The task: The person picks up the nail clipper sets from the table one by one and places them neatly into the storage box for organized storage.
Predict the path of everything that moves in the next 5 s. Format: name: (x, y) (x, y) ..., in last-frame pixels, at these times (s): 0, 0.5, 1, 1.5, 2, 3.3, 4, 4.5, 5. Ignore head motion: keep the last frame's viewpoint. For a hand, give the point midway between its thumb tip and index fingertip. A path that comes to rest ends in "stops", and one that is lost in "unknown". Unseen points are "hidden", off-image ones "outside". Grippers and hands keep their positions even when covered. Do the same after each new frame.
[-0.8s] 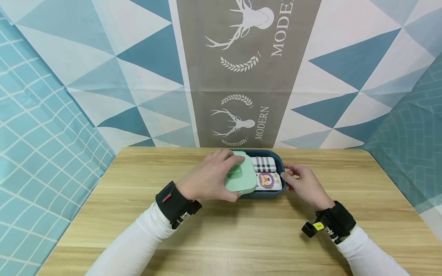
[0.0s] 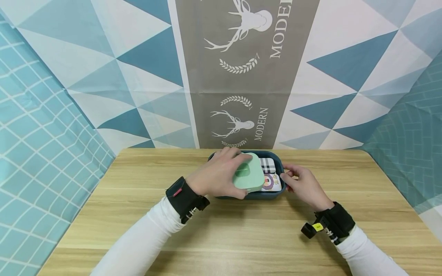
mint green square nail clipper case: (248, 172) (253, 171) (257, 171) (260, 169) (266, 169) (270, 172) stops
left hand: (246, 176) (252, 175) (254, 173) (259, 172) (263, 172) (269, 174) (268, 177) stops

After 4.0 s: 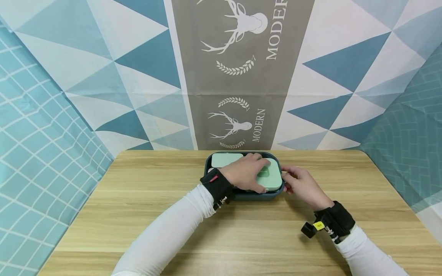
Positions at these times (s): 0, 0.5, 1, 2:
left hand: (265, 178) (265, 177) (262, 176) (241, 172)

